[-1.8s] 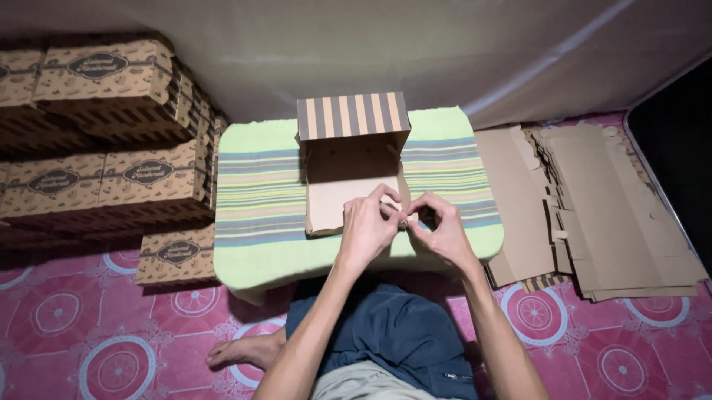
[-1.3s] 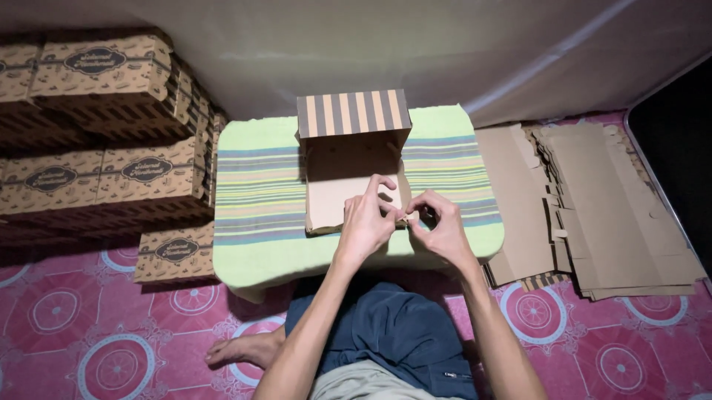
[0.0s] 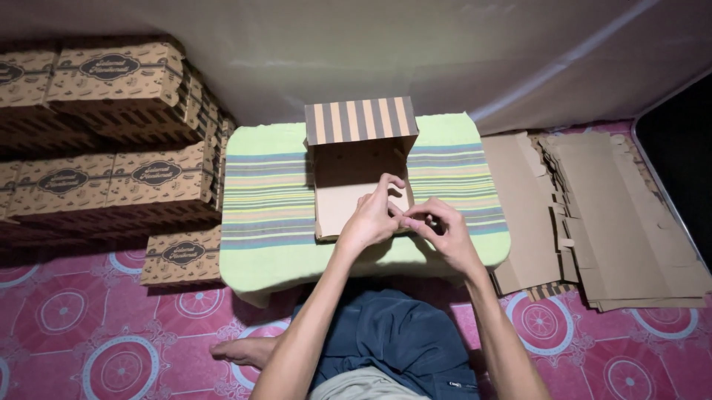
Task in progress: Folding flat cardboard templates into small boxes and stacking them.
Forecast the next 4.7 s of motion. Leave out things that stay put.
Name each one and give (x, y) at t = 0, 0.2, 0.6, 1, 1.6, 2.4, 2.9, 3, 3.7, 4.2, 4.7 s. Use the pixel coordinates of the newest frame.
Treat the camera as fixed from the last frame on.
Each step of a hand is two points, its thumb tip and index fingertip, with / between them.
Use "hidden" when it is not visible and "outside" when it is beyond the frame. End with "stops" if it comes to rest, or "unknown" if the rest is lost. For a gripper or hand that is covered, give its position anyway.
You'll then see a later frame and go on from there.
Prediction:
printed brown cardboard box: (362, 173) (361, 173) (361, 172) (361, 173) (373, 166) (381, 146) (365, 159) (366, 164) (369, 162) (367, 166) (364, 177)
left hand: (405, 226)/(402, 189) (402, 225)/(397, 187) (405, 225)/(402, 184) (369, 210)/(372, 193) (373, 237)/(365, 232) (305, 184)/(277, 154) (328, 204)/(306, 167) (328, 202)/(305, 167) (327, 204)/(307, 172) (326, 203)/(307, 173) (323, 209)/(306, 171)
right hand: (409, 222)/(406, 215) (409, 221)/(408, 216) (410, 220)/(407, 218) (408, 221)/(412, 230) (415, 246)/(442, 185) (463, 136)/(450, 95) (425, 123)/(409, 85) (421, 137)/(412, 105) (435, 120)/(426, 90) (439, 144)/(428, 86) (415, 193)/(398, 158)

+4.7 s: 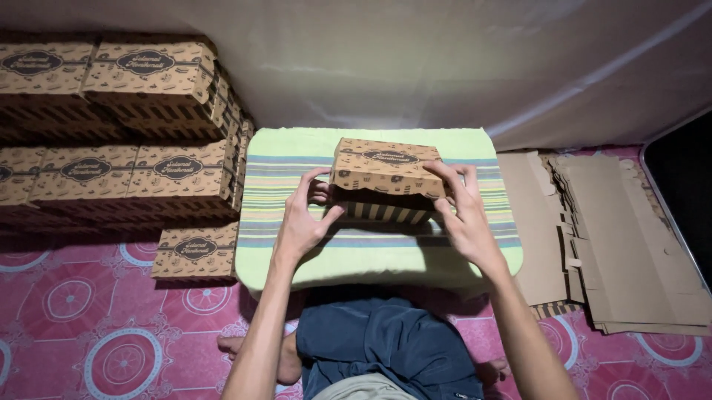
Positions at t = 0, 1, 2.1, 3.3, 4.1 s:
printed brown cardboard box: (386, 180) (386, 180) (391, 183) (140, 243) (90, 264)
left hand: (342, 209)/(329, 171) (340, 214)/(345, 184) (373, 184)/(368, 150) (145, 264)/(72, 307) (73, 279)/(37, 306)
right hand: (437, 199)/(422, 163) (430, 216)/(432, 184) (417, 188)/(421, 147) (412, 191)/(404, 168) (407, 191)/(403, 177)

